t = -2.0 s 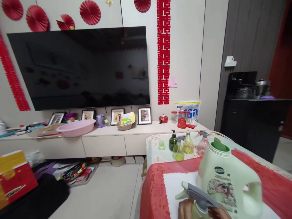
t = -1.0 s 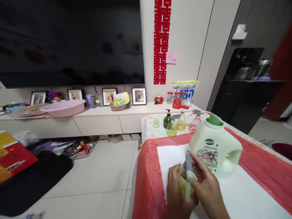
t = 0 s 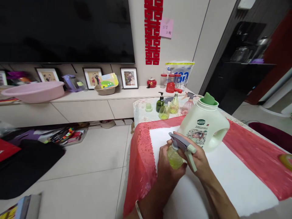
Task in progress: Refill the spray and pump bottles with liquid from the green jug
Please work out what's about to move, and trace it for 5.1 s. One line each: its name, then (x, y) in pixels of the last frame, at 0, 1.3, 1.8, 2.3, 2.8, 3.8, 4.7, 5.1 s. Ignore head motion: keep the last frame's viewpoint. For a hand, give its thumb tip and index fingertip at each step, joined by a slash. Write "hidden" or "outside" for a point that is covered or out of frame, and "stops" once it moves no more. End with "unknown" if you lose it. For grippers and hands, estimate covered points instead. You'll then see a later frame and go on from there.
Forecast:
yellow-green translucent spray bottle: (175, 158) (174, 157) (176, 158) (182, 165) (181, 165) (174, 155) (173, 153) (172, 152)
gray and pale green trigger spray head: (182, 144) outside (265, 139) (142, 127) (155, 134) stops
large pale green detergent jug: (202, 127) (202, 127) (202, 127) (202, 127) (202, 127) hidden (235, 142) (241, 152)
left hand: (183, 162)/(171, 145) (182, 160)/(171, 145) (181, 162)/(171, 145) (185, 174)/(178, 151) (185, 174)/(178, 150) (178, 162)/(168, 144) (177, 160)/(166, 142) (176, 158)/(165, 142)
right hand: (177, 149)/(174, 134) outside (252, 148)/(248, 140) (149, 127)/(145, 121) (153, 134)/(156, 129) unknown

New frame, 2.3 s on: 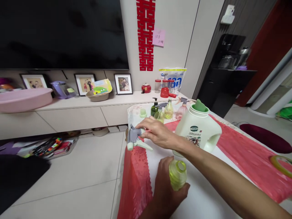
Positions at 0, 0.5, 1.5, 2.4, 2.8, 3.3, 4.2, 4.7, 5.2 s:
yellow-green translucent spray bottle: (178, 175) (177, 175) (169, 165) (168, 162) (167, 162) (167, 161) (163, 148) stops
gray and pale green trigger spray head: (134, 136) (150, 142) stops
large pale green detergent jug: (197, 130) (197, 130) hidden (229, 147) (236, 157) (234, 156) (232, 155) (230, 150) (225, 148)
left hand: (181, 185)/(174, 160) (181, 185)/(173, 159) (174, 171)/(163, 152) (173, 169)/(161, 151) (171, 168)/(160, 151) (172, 168)/(160, 151) (169, 154)/(159, 139) stops
right hand: (142, 136)/(138, 130) (148, 141)/(151, 136) unknown

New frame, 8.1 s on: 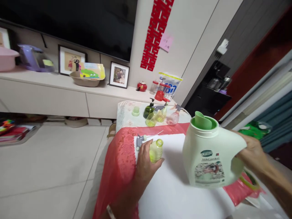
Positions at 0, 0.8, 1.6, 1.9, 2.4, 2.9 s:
large pale green detergent jug: (212, 155) (207, 154) (205, 168) (204, 169) (207, 156) (212, 161)
right hand: (224, 144)/(222, 139) (225, 156)/(224, 150) (226, 167)/(224, 160) (223, 167)/(221, 160) (226, 155)/(223, 151) (223, 151)/(214, 142)

